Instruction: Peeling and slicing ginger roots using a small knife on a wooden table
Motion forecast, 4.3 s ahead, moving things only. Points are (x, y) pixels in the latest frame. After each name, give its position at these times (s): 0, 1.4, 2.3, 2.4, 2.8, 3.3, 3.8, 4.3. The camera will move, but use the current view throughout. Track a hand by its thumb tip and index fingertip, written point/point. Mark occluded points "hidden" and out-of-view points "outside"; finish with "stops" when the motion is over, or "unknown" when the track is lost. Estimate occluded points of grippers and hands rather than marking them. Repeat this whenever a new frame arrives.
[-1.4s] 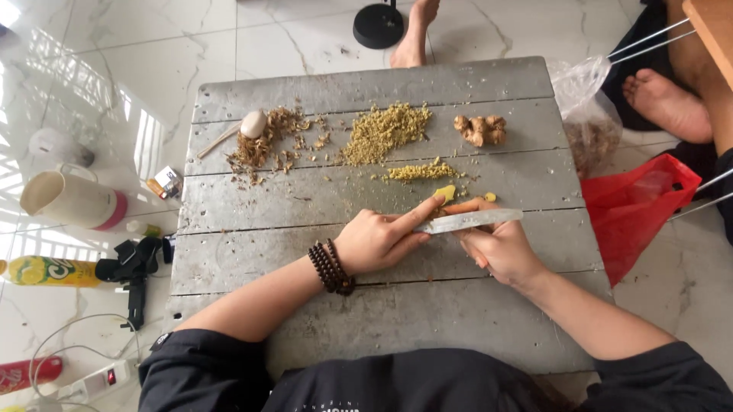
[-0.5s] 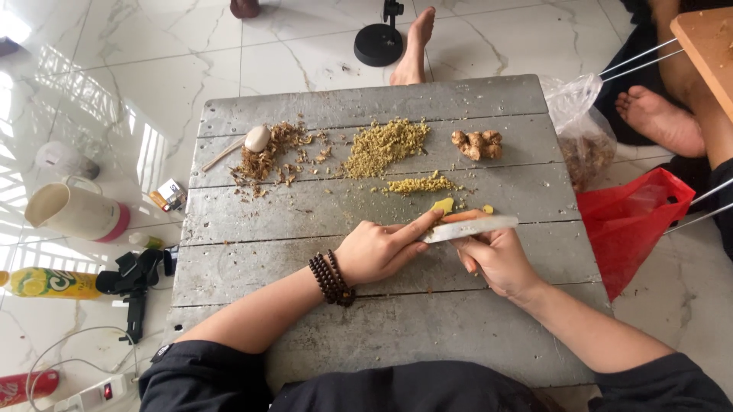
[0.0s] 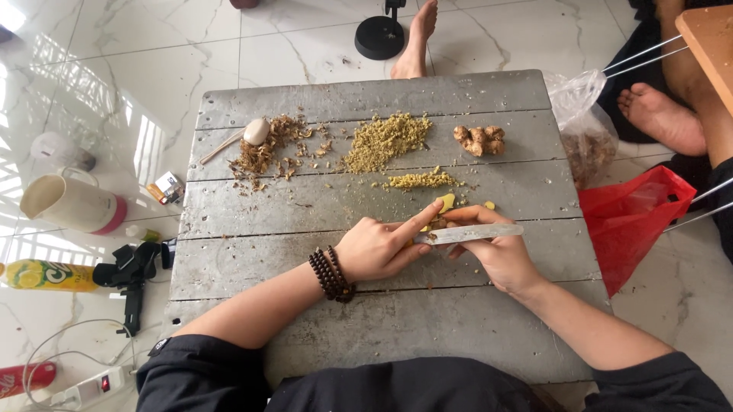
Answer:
small knife with orange handle: (449, 235) (449, 234) (450, 236) (449, 234) (450, 231) (451, 241) (451, 246) (453, 250)
left hand: (423, 248)/(438, 203) (423, 247)/(436, 207) (423, 248)/(436, 209) (423, 248)/(436, 210) (422, 249)/(438, 222) (421, 251)/(436, 223) (423, 256)/(441, 221) (423, 260)/(441, 216)

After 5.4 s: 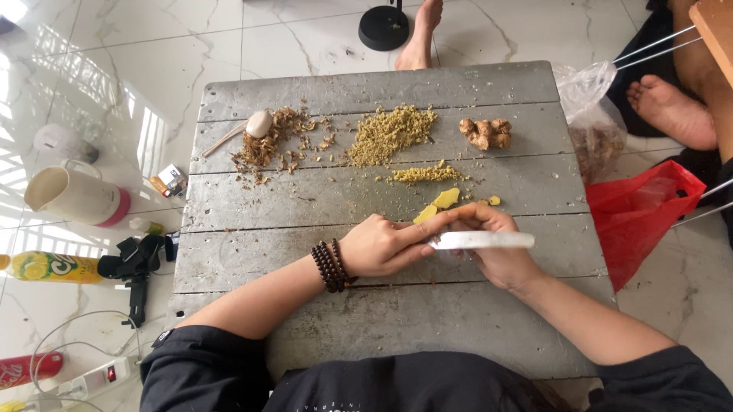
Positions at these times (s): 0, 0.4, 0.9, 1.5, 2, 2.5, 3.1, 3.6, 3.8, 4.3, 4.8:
small knife with orange handle: (455, 240) (455, 253) (457, 258) (458, 255) (457, 252) (456, 256) (456, 251) (458, 237) (440, 203) (297, 115) (443, 228)
left hand: (426, 253)/(451, 215) (426, 259)/(450, 211) (428, 263)/(456, 213) (432, 260)/(456, 216) (431, 258)/(455, 215) (428, 262)/(454, 215) (428, 260)/(456, 220) (429, 250)/(454, 215) (412, 219)/(430, 198) (318, 123)/(269, 98) (417, 236)/(430, 188)
right hand: (455, 229)/(453, 217) (458, 223)/(453, 218) (455, 228)/(450, 219) (455, 229)/(447, 214) (455, 227)/(450, 212) (452, 225)/(445, 211) (454, 230)/(447, 214) (449, 237)/(443, 210) (451, 228)/(444, 217) (464, 217)/(456, 207) (451, 236)/(448, 207)

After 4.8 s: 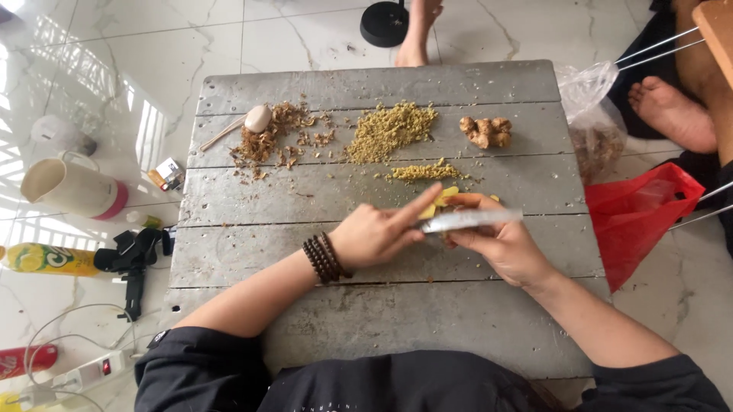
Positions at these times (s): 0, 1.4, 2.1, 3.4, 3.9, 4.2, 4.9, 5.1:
partly peeled ginger piece: (451, 212) (448, 215) (448, 216) (450, 215) (448, 232) (445, 215) (445, 236) (444, 235)
left hand: (419, 231)/(433, 183) (421, 237)/(446, 201) (422, 238)/(446, 200) (424, 236)/(449, 203) stops
right hand: (452, 232)/(450, 202) (462, 231)/(451, 206) (464, 232)/(455, 207) (465, 232)/(456, 209) (462, 229)/(455, 210) (460, 231)/(452, 211) stops

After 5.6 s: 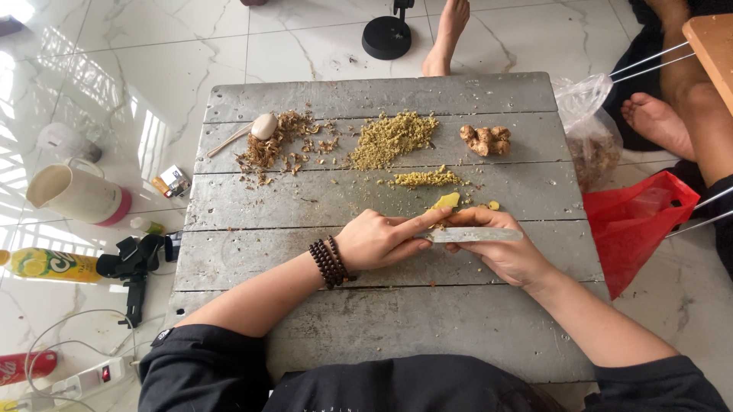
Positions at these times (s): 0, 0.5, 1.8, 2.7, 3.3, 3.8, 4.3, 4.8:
small knife with orange handle: (452, 235) (453, 230) (419, 180) (450, 237) (454, 231) (450, 234) (452, 228) (451, 224)
partly peeled ginger piece: (444, 224) (447, 241) (449, 225) (454, 225) (449, 241) (453, 223) (455, 219) (455, 214)
left hand: (425, 245)/(446, 210) (424, 241)/(447, 214) (395, 204)/(409, 178) (428, 247)/(446, 204) (430, 243)/(449, 209) (428, 244)/(444, 205) (425, 241)/(443, 209) (423, 238)/(442, 205)
right hand: (455, 240)/(449, 221) (454, 238)/(449, 226) (457, 229)/(453, 210) (464, 231)/(458, 215) (452, 238)/(449, 221) (453, 234)/(452, 211) (453, 234)/(460, 202) (451, 234)/(457, 199)

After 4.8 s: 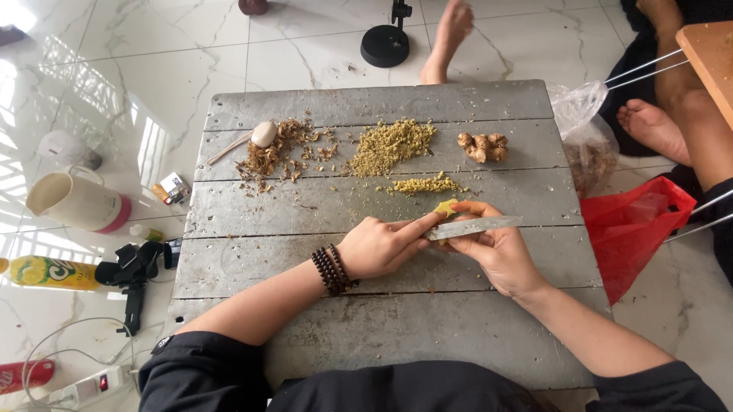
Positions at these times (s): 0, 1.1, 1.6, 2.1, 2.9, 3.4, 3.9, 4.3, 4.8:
small knife with orange handle: (449, 230) (452, 228) (305, 116) (288, 130) (445, 246) stops
partly peeled ginger piece: (454, 220) (455, 220) (452, 230) (461, 224) (452, 229) stops
left hand: (421, 243)/(440, 211) (421, 243)/(442, 216) (314, 136)/(307, 113) (316, 140)/(316, 125) (428, 253)/(441, 208) (427, 257)/(450, 220) (427, 255)/(453, 228) stops
right hand: (449, 239)/(455, 204) (450, 243)/(461, 201) (457, 231)/(455, 220) (463, 225)/(454, 210) (465, 227)/(457, 206) (465, 229)/(453, 209) (465, 237)/(454, 211) (459, 239)/(448, 216) (459, 242)/(450, 215)

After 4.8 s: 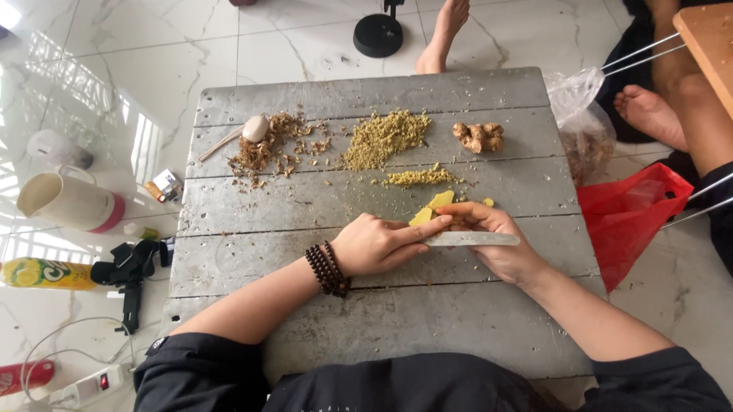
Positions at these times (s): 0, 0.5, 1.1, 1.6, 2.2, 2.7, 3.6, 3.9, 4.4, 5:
small knife with orange handle: (446, 238) (444, 235) (440, 219) (314, 112) (356, 120) (438, 241) (444, 227) (442, 237) stops
partly peeled ginger piece: (451, 225) (447, 221) (439, 235) (438, 232) (433, 234) (439, 225) (440, 237) (440, 221) stops
left hand: (422, 249)/(447, 220) (420, 248)/(444, 221) (413, 236)/(433, 208) (318, 129)/(304, 100) (356, 148)/(351, 116) (421, 249)/(434, 198) (421, 243)/(441, 207) stops
right hand: (455, 235)/(446, 208) (449, 237)/(444, 197) (449, 229)/(440, 212) (451, 233)/(439, 214) (442, 244)/(430, 218) (450, 247)/(450, 208) (444, 243)/(448, 214) (447, 245)/(451, 211) (445, 248)/(446, 217) (445, 246)/(446, 217)

